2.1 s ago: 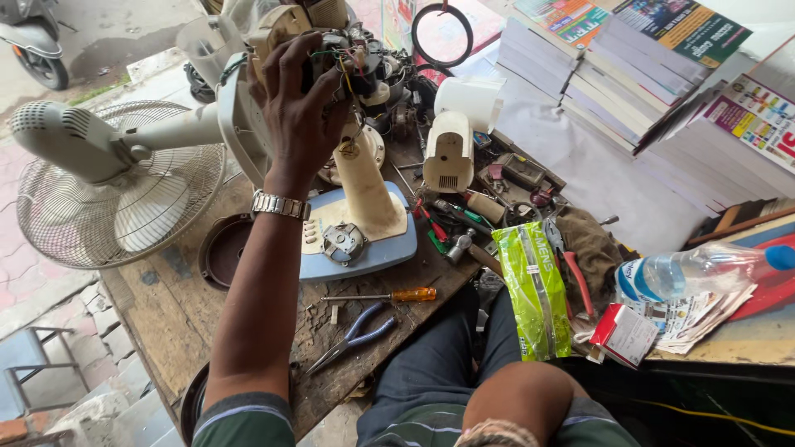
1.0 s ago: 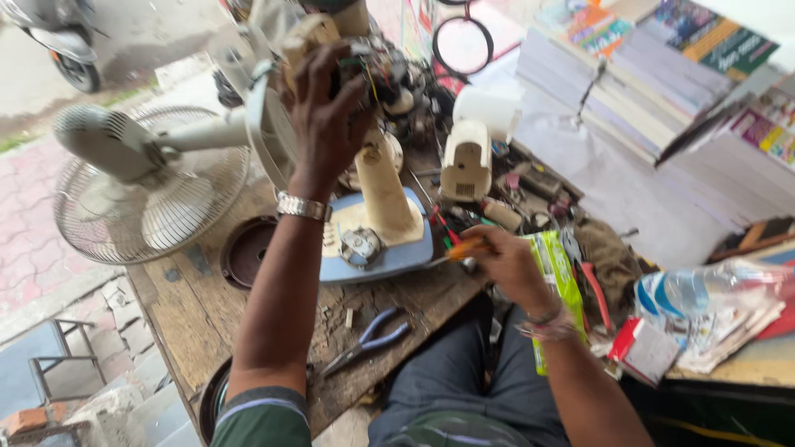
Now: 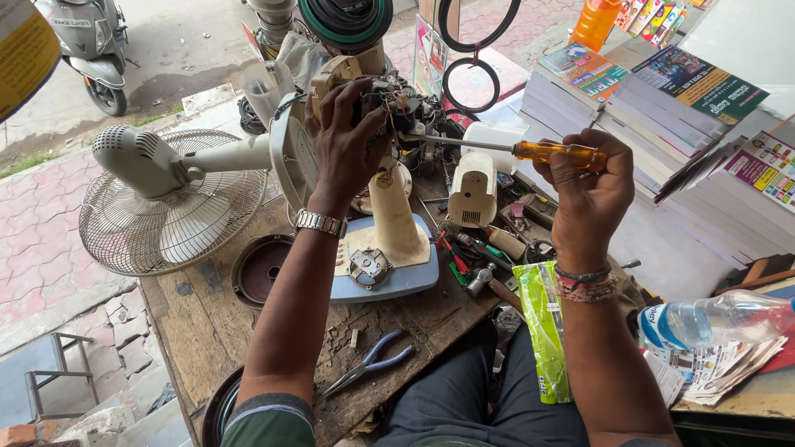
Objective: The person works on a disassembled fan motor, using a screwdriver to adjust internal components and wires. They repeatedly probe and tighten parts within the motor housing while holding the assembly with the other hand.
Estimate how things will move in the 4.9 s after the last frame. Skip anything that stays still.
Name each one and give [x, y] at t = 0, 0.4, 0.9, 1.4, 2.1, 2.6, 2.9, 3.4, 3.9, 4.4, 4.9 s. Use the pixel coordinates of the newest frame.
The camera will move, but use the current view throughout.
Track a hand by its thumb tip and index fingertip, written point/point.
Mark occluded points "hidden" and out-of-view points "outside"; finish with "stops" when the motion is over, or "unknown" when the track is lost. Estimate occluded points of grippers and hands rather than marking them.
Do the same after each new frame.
right hand: [556, 153]/[583, 136] [552, 150]/[580, 134] [554, 156]/[567, 137] [556, 153]/[577, 121] [547, 151]/[585, 117] [541, 156]/[580, 135] [547, 153]/[583, 124] [546, 147]/[588, 121] [545, 160]/[578, 132] [541, 155]/[572, 138] [542, 159]/[569, 140]

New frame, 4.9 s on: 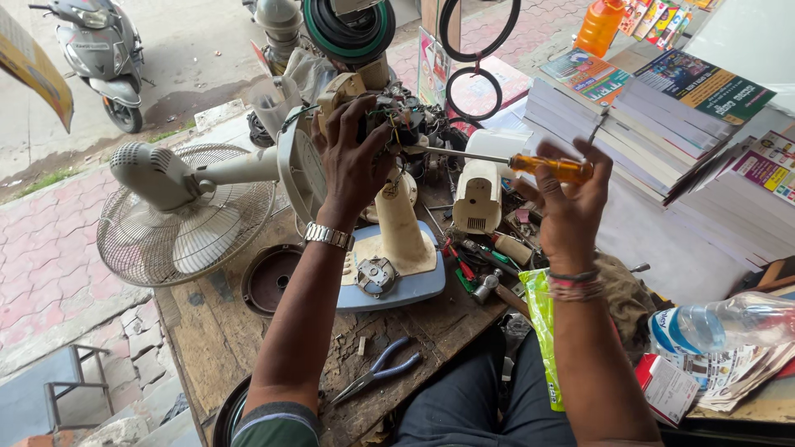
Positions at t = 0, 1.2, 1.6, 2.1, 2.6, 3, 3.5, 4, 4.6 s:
left hand: [395, 151]/[390, 133] [399, 167]/[394, 134] [398, 161]/[394, 135] [397, 151]/[392, 141] [397, 152]/[392, 141] [397, 151]/[393, 141] [400, 149]/[398, 138] [394, 150]/[395, 141] [402, 155]/[395, 141]
right hand: [544, 166]/[571, 146] [547, 163]/[576, 142] [548, 161]/[578, 145] [551, 168]/[582, 139] [556, 155]/[582, 136] [558, 151]/[587, 129] [553, 156]/[585, 124] [557, 151]/[584, 135] [550, 178]/[563, 167]

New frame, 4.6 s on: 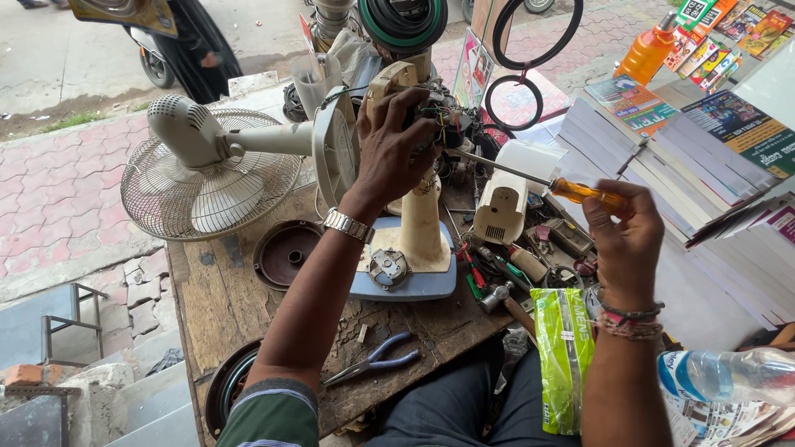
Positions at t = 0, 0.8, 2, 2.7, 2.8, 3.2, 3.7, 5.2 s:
orange-handled screwdriver: [554, 185] [551, 185] [552, 269] [430, 336] stops
small green-handled screwdriver: hidden hidden hidden hidden hidden [516, 222] [494, 160] [492, 159]
right hand: [586, 199]/[601, 190] [555, 204]/[570, 188] [555, 281]/[552, 269] [500, 275]/[501, 267] [510, 265]/[513, 249] [524, 224]/[529, 215] [508, 168]/[510, 157] [489, 154]/[492, 159]

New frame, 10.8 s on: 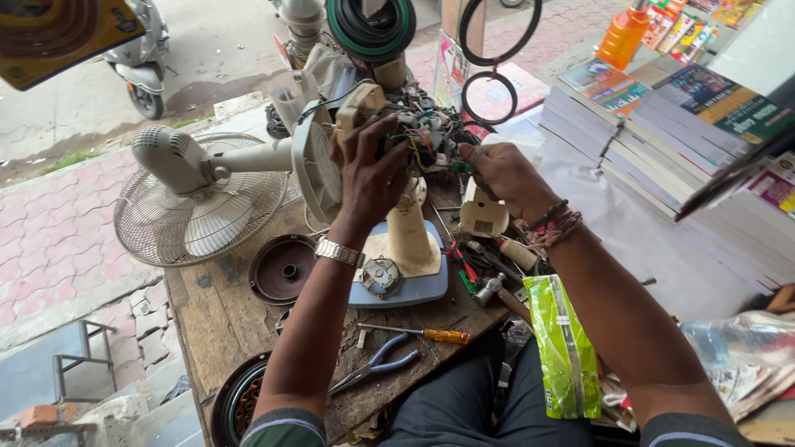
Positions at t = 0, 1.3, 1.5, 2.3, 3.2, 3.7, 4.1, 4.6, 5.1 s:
small green-handled screwdriver: [463, 168] [456, 168] [457, 163] [453, 166] [446, 171] [445, 166] [453, 163] [452, 166] [448, 169]
right hand: [461, 151]/[470, 173] [454, 165]/[458, 176] [455, 172]/[457, 155] [458, 170]/[458, 157] [443, 171]/[450, 175] [451, 176]/[444, 164] [460, 176]/[456, 158] [445, 172]/[442, 180] [448, 176]/[450, 173]

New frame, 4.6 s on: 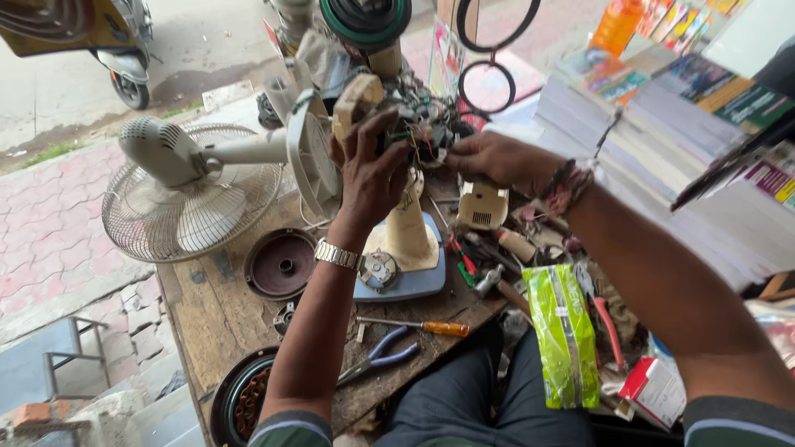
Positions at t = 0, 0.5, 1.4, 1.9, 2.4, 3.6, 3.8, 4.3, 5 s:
small green-handled screwdriver: [451, 158] [447, 162] [458, 175] [451, 171] [448, 165] [448, 167] [447, 168] [450, 166] [449, 173]
left hand: [409, 161]/[413, 148] [409, 158]/[413, 149] [408, 168]/[412, 158] [411, 166]/[415, 158] [411, 164]/[416, 155] [416, 180]/[419, 152] stops
right hand: [444, 164]/[441, 172] [448, 169]/[449, 165] [447, 181]/[447, 165] [448, 177]/[454, 161] [453, 174]/[447, 162] [451, 170]/[456, 169] [447, 172]/[448, 175] [449, 166]/[449, 172] [453, 177]/[448, 173]

